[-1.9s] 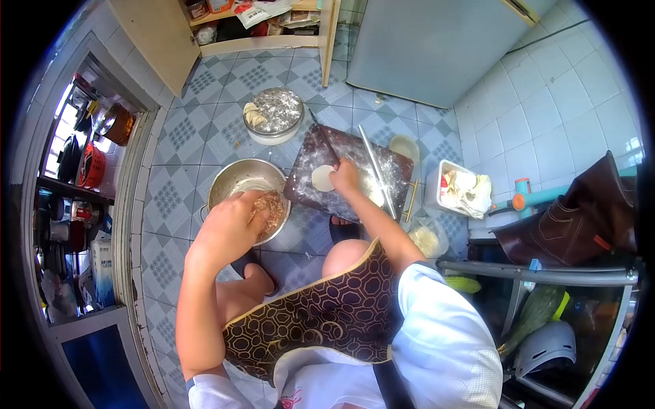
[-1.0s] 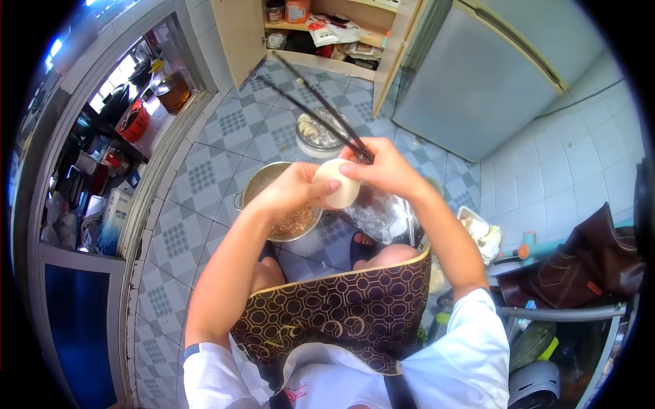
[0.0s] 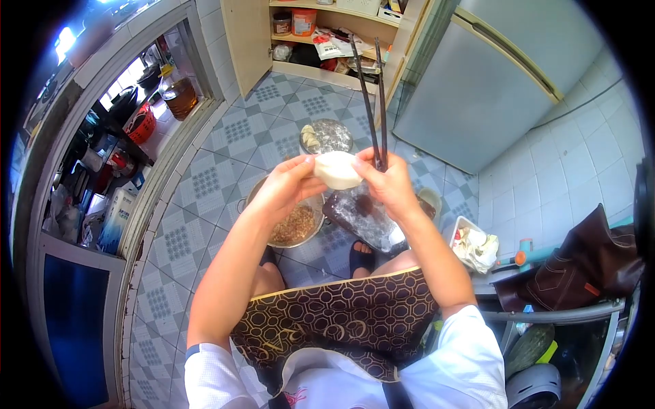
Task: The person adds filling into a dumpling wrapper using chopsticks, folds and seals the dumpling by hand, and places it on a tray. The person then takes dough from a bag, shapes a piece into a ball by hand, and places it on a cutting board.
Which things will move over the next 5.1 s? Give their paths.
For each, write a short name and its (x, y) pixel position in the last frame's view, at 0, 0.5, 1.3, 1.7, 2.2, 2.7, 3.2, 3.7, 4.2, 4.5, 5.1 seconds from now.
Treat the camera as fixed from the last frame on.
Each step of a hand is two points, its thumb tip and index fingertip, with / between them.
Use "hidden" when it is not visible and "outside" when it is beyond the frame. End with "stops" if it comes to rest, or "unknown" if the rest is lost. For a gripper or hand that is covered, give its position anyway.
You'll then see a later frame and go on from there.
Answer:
round white dumpling wrapper: (338, 170) (325, 182) (323, 176) (313, 192) (232, 173) (229, 197) (240, 222) (241, 227) (240, 228) (255, 214) (238, 209)
pair of dark chopsticks: (374, 106) (378, 101) (361, 110) (340, 109) (308, 226) (294, 216) (290, 215) (296, 219) (291, 210) (300, 199) (300, 198)
left hand: (313, 157)/(325, 160) (313, 157)/(340, 158) unknown
right hand: (354, 161)/(356, 162) (363, 154)/(360, 154) (342, 168)/(344, 163) (327, 172)/(328, 166) (326, 236)/(325, 233) (292, 220)/(292, 217) (295, 216)/(290, 212) (302, 215)/(298, 216) (308, 204)/(302, 206) (320, 193)/(313, 193) (303, 195)/(301, 194)

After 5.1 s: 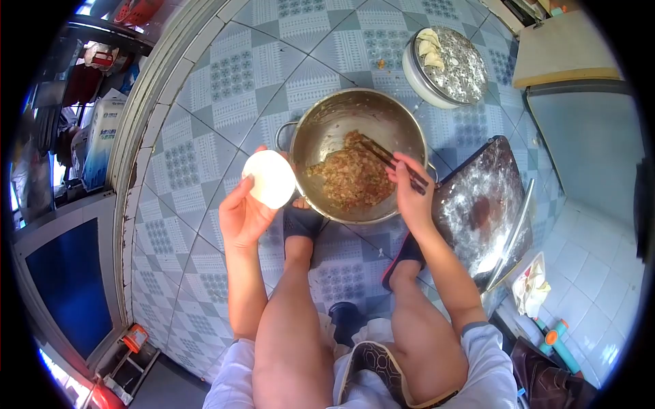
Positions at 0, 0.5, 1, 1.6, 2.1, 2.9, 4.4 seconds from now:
round white dumpling wrapper: (269, 178) (251, 181) (259, 180) (265, 182) (260, 185) (273, 178) hidden
pair of dark chopsticks: (392, 164) (378, 168) (371, 161) (383, 132) (369, 148) (358, 164) (358, 153)
left hand: (244, 177)/(262, 148) (226, 188)/(245, 159) (241, 183)/(257, 162) (249, 183)/(263, 167) (246, 184)/(258, 172) (261, 175)/(273, 165) unknown
right hand: (400, 163)/(395, 156) (386, 171)/(381, 163) (387, 165)/(379, 157) (391, 122)/(381, 122) (385, 144)/(378, 143) (399, 175)/(387, 171) (356, 154)/(356, 150)

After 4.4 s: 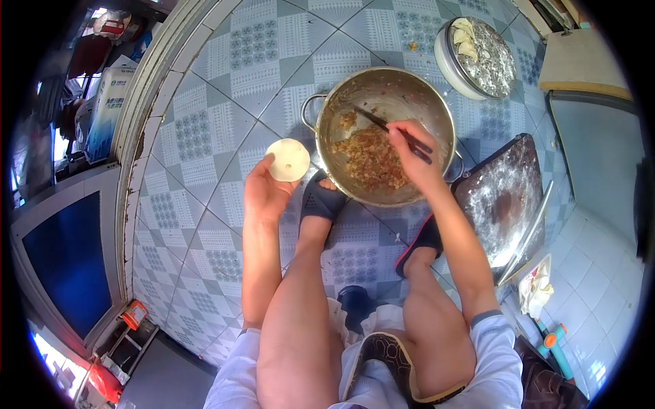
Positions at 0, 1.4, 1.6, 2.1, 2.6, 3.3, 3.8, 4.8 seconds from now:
round white dumpling wrapper: hidden (302, 162) (299, 162) (279, 171) (294, 163) (299, 169) (293, 170) (307, 151)
pair of dark chopsticks: (393, 133) (398, 136) (403, 169) (411, 180) (402, 191) (413, 185) (402, 167) (388, 169)
right hand: (392, 133)/(391, 129) (403, 130)/(399, 129) (414, 164)/(410, 162) (416, 176)/(412, 173) (403, 195)/(402, 188) (416, 183)/(411, 176) (408, 161)/(400, 157) (428, 176)/(414, 172)

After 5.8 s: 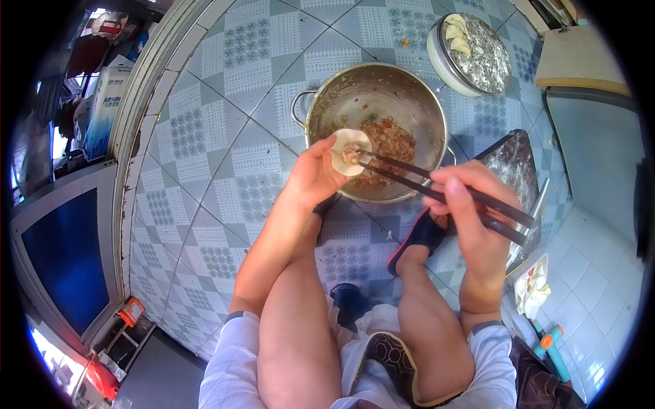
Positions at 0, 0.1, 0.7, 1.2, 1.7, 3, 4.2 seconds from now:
round white dumpling wrapper: (350, 151) (352, 151) (414, 146) (480, 162) (469, 151) (485, 200) (475, 178)
pair of dark chopsticks: (443, 192) (452, 193) (520, 212) (547, 219) (540, 217) (548, 236) (532, 198)
left hand: (331, 136)/(355, 132) (331, 134)/(359, 130) (384, 110)/(425, 114) (474, 131)/(487, 133) (455, 117)/(472, 118) (488, 183)/(489, 171) (454, 149)/(477, 143)
right hand: (448, 179)/(437, 179) (468, 181)/(451, 179) (565, 225)/(538, 211) (583, 239)/(564, 226) (578, 236)/(559, 223) (556, 238)/(551, 235) (573, 212)/(555, 200)

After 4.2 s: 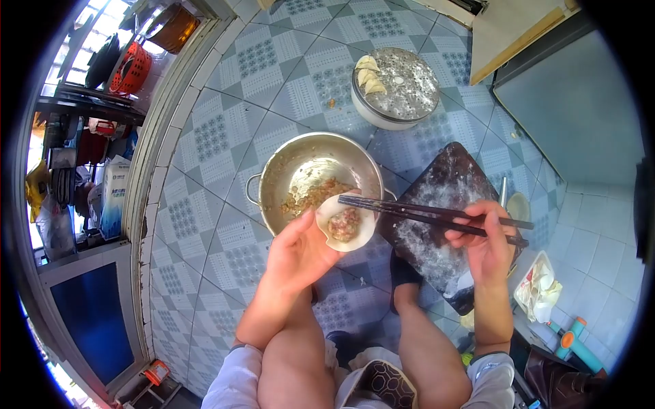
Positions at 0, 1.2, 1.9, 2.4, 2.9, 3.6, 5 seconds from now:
round white dumpling wrapper: (346, 222) (367, 221) (338, 211) (324, 205) (332, 211) (376, 226) (320, 215)
pair of dark chopsticks: (435, 217) (546, 234) (419, 242) (409, 268) (481, 234) (522, 241) (432, 235)
left hand: (306, 208)/(348, 190) (333, 206)/(377, 192) (292, 199)/(345, 179) (277, 193)/(328, 172) (281, 193)/(341, 179) (342, 205)/(380, 195) (271, 200)/(322, 180)
right hand: (498, 209)/(470, 207) (558, 253)/(554, 244) (483, 249)/(452, 242) (456, 296)/(435, 280) (524, 243)/(504, 236) (538, 242)/(532, 240) (490, 224)/(469, 223)

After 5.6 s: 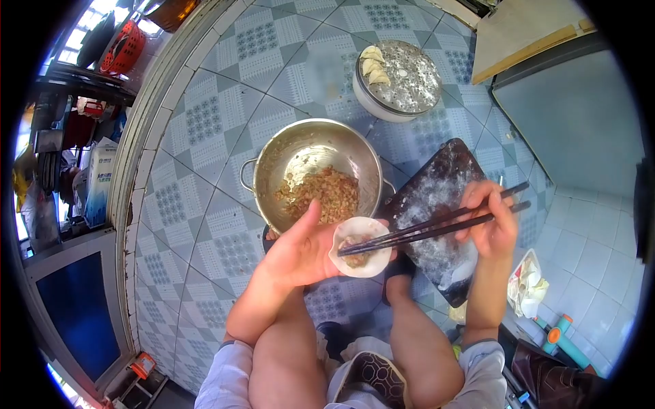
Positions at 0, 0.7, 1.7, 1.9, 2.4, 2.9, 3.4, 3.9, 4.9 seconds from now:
round white dumpling wrapper: (361, 246) hidden (264, 214) (252, 271) hidden hidden outside outside outside
pair of dark chopsticks: (435, 225) (433, 188) (326, 221) (331, 234) stops
right hand: (500, 189)/(473, 202) (468, 132)/(454, 151) (331, 252)/(322, 240) (341, 277)/(331, 260) unknown

